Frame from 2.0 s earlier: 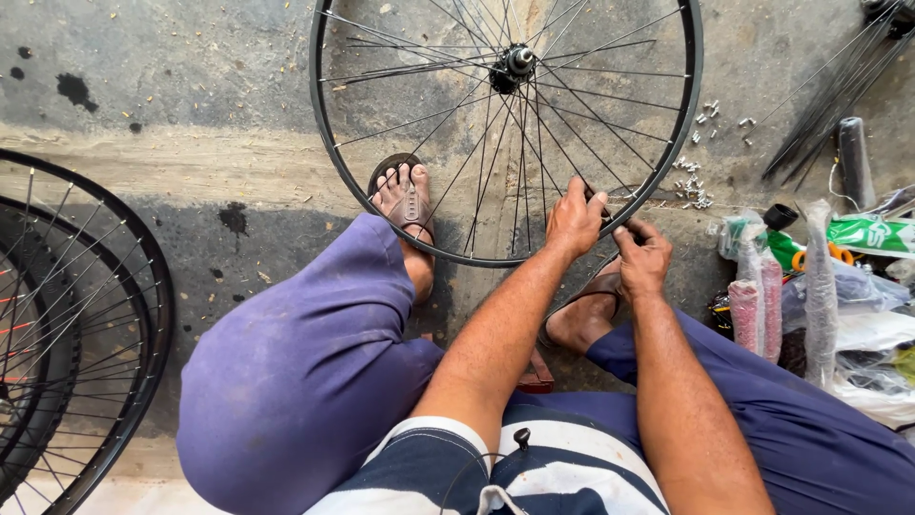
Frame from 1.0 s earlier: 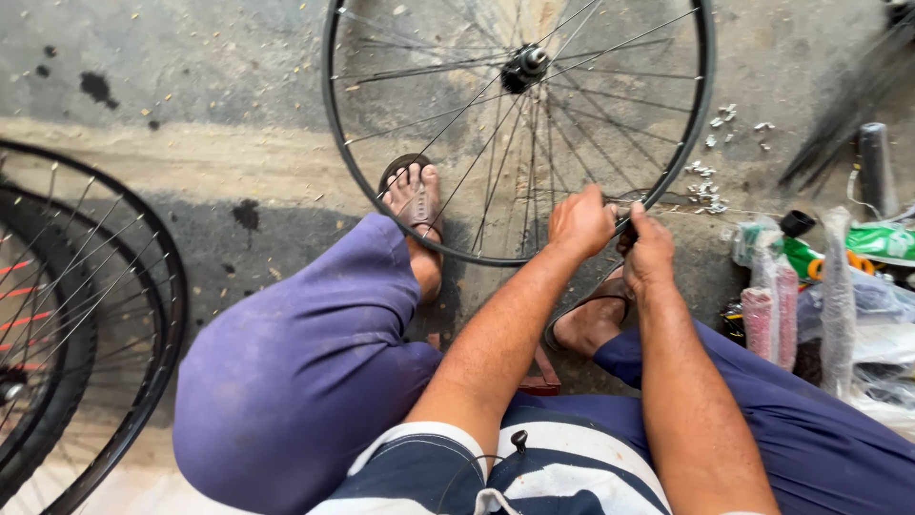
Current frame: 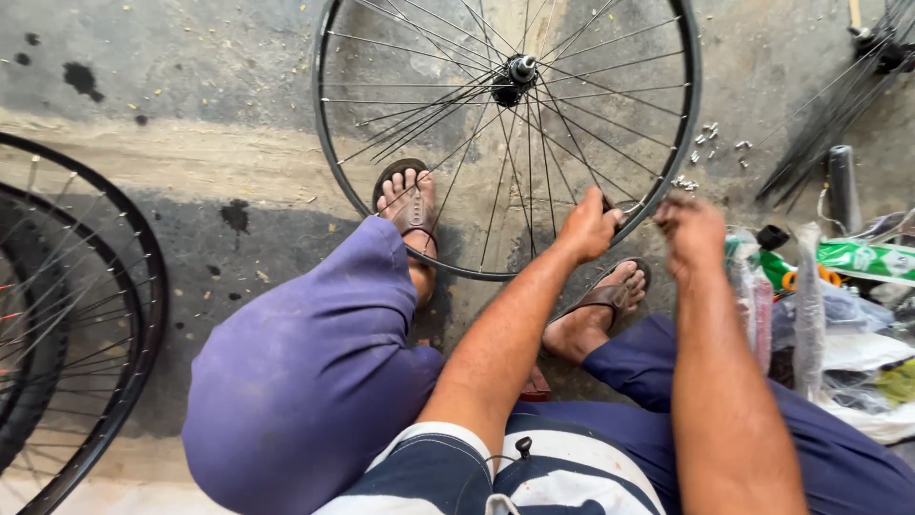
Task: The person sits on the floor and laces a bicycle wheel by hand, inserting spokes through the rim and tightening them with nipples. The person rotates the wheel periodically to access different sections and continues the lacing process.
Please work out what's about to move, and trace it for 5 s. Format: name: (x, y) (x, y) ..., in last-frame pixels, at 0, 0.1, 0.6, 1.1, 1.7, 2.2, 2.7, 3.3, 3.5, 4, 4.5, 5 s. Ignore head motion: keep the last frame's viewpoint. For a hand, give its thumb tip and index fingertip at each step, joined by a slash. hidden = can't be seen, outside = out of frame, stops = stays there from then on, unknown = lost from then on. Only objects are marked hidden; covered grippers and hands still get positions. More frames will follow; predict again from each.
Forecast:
left hand: (624, 208)/(601, 199) (621, 209)/(601, 203) (617, 212)/(599, 203) (612, 212)/(597, 204) (619, 219)/(601, 196) (624, 203)/(605, 179) (619, 205)/(601, 182) (611, 212)/(611, 208) (605, 218)/(615, 208) (608, 211)/(623, 196) (612, 215)/(624, 204) (605, 210)/(609, 203)
right hand: (672, 197)/(669, 192) (662, 228)/(661, 210) (642, 239)/(644, 233) (617, 237)/(623, 227) (619, 234)/(626, 220) (620, 219)/(629, 204) (616, 224)/(626, 205) (605, 230)/(612, 213) (605, 231)/(611, 216) (608, 223)/(616, 210) (608, 226)/(614, 209) (607, 230)/(607, 215)

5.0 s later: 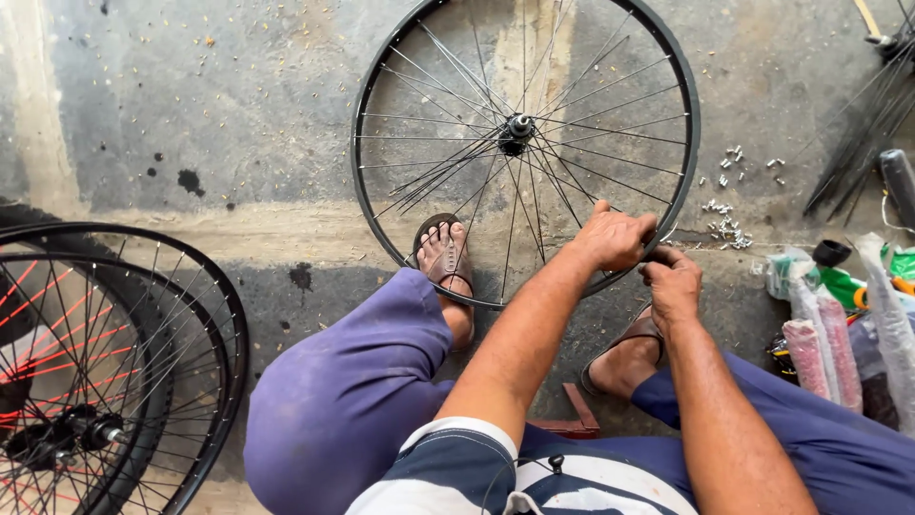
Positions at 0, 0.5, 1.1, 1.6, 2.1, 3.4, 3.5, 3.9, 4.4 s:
left hand: (639, 243)/(642, 237) (600, 183)/(602, 171) (536, 191)/(509, 176) (544, 163)/(528, 180) (529, 163)/(525, 164) (498, 172)/(498, 171) (523, 180)/(513, 180) (464, 139)/(470, 134) (464, 180)/(460, 202)
right hand: (645, 263)/(644, 248) (654, 236)/(641, 243) (610, 237)/(627, 238) (612, 237)/(628, 236) (609, 239)/(626, 239) (679, 212)/(647, 235) (677, 211)/(644, 234) (678, 213)/(646, 237) (666, 209)/(641, 230)

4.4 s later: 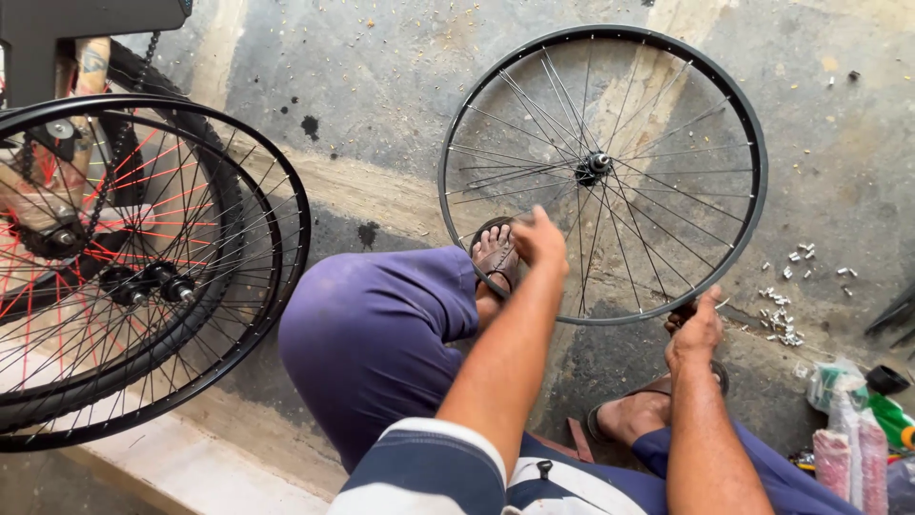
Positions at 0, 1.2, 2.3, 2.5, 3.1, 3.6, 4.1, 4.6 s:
black spoked bicycle wheel: (595, 170) (588, 173) (612, 133) (580, 132) (528, 134) (510, 128) (499, 133) (510, 122)
left hand: (537, 198)/(526, 219) (577, 261)/(568, 250) (673, 244)/(677, 232) (640, 217)/(646, 215) (600, 226)/(606, 224) (590, 225)/(593, 220) (580, 237)/(588, 206) (562, 221)/(570, 193)
right hand: (721, 285)/(690, 299) (655, 295)/(670, 300) (736, 278)/(735, 255) (703, 270)/(701, 256) (643, 319)/(653, 301) (601, 282)/(607, 267) (594, 268)/(603, 253) (601, 320)/(631, 273)

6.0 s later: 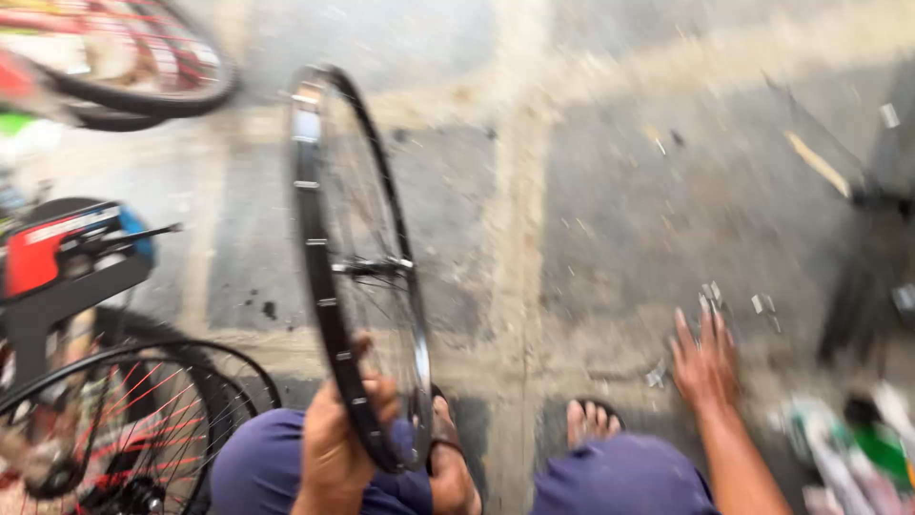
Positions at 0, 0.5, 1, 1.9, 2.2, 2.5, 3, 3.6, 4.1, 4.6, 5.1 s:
black spoked bicycle wheel: (366, 267) (354, 275) (353, 283) (346, 283) (351, 269) (348, 280) (323, 290) stops
left hand: (354, 387)/(369, 339) (359, 360)/(381, 320) (388, 348)/(407, 310) (435, 354)/(429, 340) (447, 360)/(460, 348) (420, 352)/(430, 340) (399, 344)/(407, 331) (399, 344)/(409, 331) (406, 338)/(417, 325) (406, 340)/(415, 326) (393, 351)/(405, 330)
right hand: (673, 343)/(681, 312) (727, 334)/(725, 303) unknown

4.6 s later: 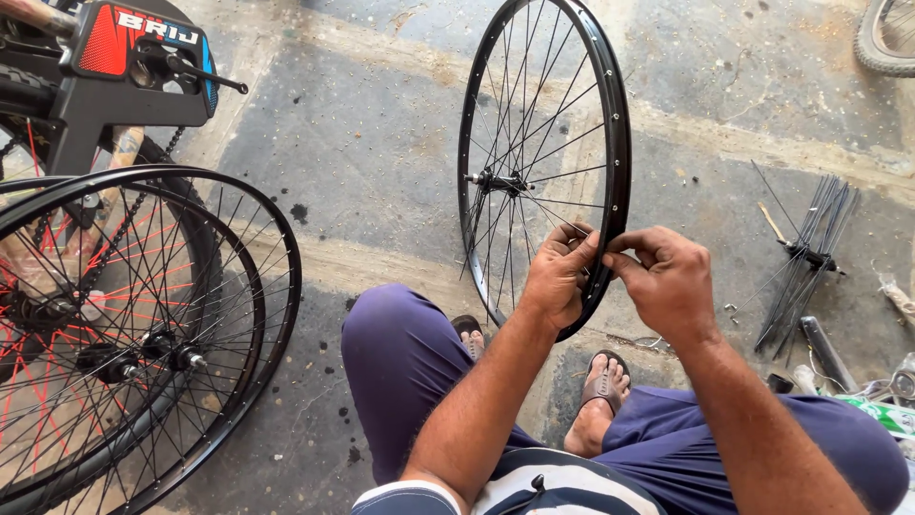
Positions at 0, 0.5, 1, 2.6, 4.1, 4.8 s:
left hand: (592, 234)/(587, 230) (586, 238)/(584, 229) (582, 225)/(581, 212) (592, 233)/(587, 223) (550, 214)/(540, 220) (504, 237)/(489, 213)
right hand: (610, 255)/(615, 243) (607, 248)/(620, 236) (574, 150)/(587, 167) (586, 166)/(597, 172) (581, 170)/(592, 178) (590, 169)/(602, 168)

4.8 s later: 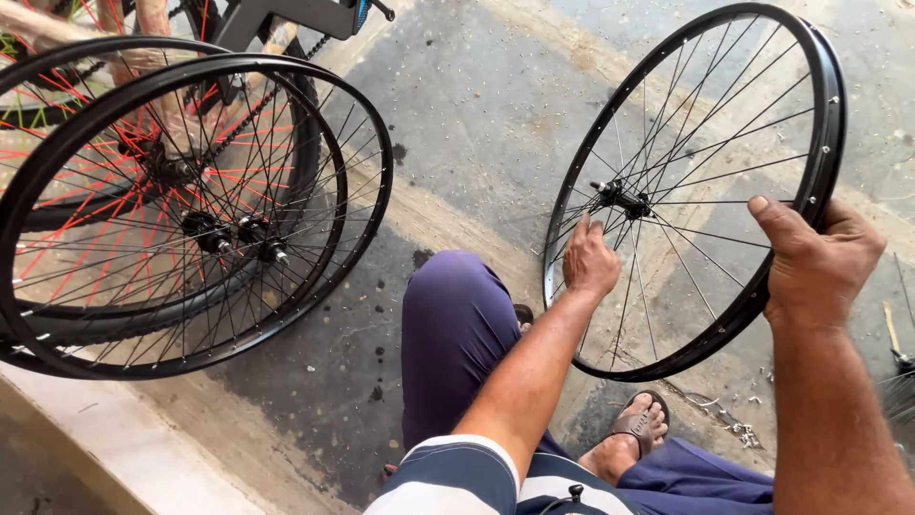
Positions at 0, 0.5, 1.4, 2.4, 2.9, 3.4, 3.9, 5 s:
black spoked bicycle wheel: (652, 196) (653, 198) (669, 205) (678, 210) (673, 203) (667, 198) (669, 197) (664, 205)
left hand: (603, 246)/(595, 216) (597, 233)/(585, 207) (585, 233)/(587, 222) (648, 306)/(669, 301) (619, 281)/(612, 268) (606, 219)/(598, 213) (593, 228)/(591, 220) (701, 294)/(697, 286)
right hand: (757, 207)/(771, 209) (749, 199)/(762, 205) (768, 205)/(779, 212) (785, 193)/(796, 206) (777, 197)/(790, 203) (779, 197)/(788, 204) (784, 186)/(794, 197) (731, 352)/(722, 338)

